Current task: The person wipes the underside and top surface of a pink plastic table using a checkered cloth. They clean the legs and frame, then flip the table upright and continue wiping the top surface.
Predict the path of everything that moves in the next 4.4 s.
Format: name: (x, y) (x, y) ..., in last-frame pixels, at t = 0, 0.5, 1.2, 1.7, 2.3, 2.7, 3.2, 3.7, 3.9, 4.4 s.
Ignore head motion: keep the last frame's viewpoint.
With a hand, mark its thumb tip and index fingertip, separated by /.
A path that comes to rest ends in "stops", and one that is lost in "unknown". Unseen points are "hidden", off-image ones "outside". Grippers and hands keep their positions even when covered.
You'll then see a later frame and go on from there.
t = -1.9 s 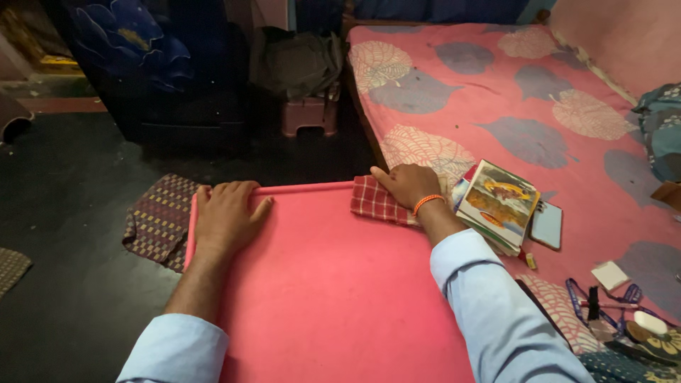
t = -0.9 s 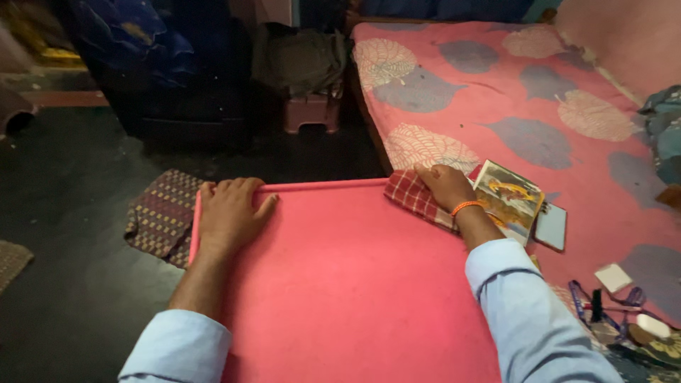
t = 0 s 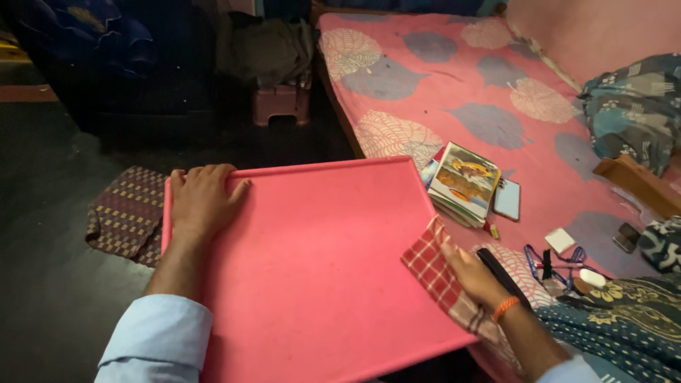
red checkered cloth: (449, 279) (449, 279) (413, 224) (423, 263) (422, 227) (414, 206) (455, 290) (448, 288) (434, 280) (432, 258)
right hand: (446, 245)/(445, 246) (453, 248)/(442, 249) (397, 217)/(406, 186) (405, 283)/(404, 234) (422, 209)/(419, 181) (412, 185)/(417, 161) (449, 264)/(452, 232) (424, 276)/(439, 233) (410, 269)/(424, 226) (421, 234)/(426, 202)

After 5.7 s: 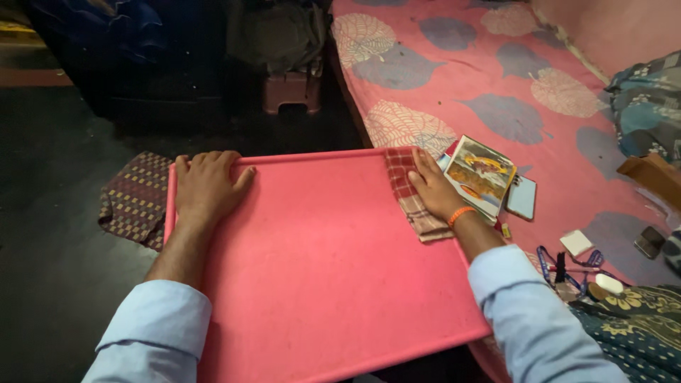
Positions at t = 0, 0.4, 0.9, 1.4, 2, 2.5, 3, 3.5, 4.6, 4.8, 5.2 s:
red checkered cloth: (415, 195) (420, 229) (402, 262) (406, 257) (227, 273) (221, 217) (220, 264) (222, 269) (243, 340) (322, 325) (340, 315)
left hand: (250, 171)/(234, 155) (251, 168)/(235, 150) (350, 245)/(348, 206) (443, 273)/(421, 211) (221, 284)/(207, 228) (229, 214)/(198, 174) (229, 261)/(184, 210) (230, 262)/(185, 220) (303, 382)/(283, 314) (387, 371)/(360, 302) (381, 372)/(363, 297)
right hand: (411, 174)/(415, 149) (413, 215)/(420, 184) (396, 239)/(390, 204) (481, 206)/(475, 187) (447, 216)/(439, 204) (416, 239)/(414, 217) (420, 240)/(415, 214) (420, 244)/(416, 217) (421, 248)/(418, 220) (423, 252)/(420, 223) (388, 351)/(387, 328)

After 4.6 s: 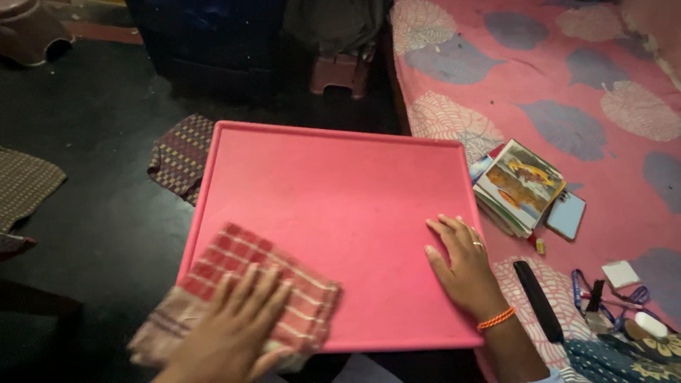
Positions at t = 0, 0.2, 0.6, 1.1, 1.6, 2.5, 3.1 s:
red checkered cloth: (240, 299) (316, 303) (334, 298) (251, 315) (291, 304) (224, 312) (414, 310)
left hand: (288, 350)/(281, 284) (369, 360)/(356, 290) (363, 360)/(359, 285) (223, 379)/(236, 326) (250, 352)/(273, 325) (195, 356)/(207, 336) (409, 358)/(413, 341)
right hand: (429, 251)/(431, 223) (429, 254)/(432, 226) (372, 341)/(376, 319) (287, 359)/(271, 331) (314, 353)/(311, 332) (231, 356)/(234, 351) (441, 351)/(441, 338)

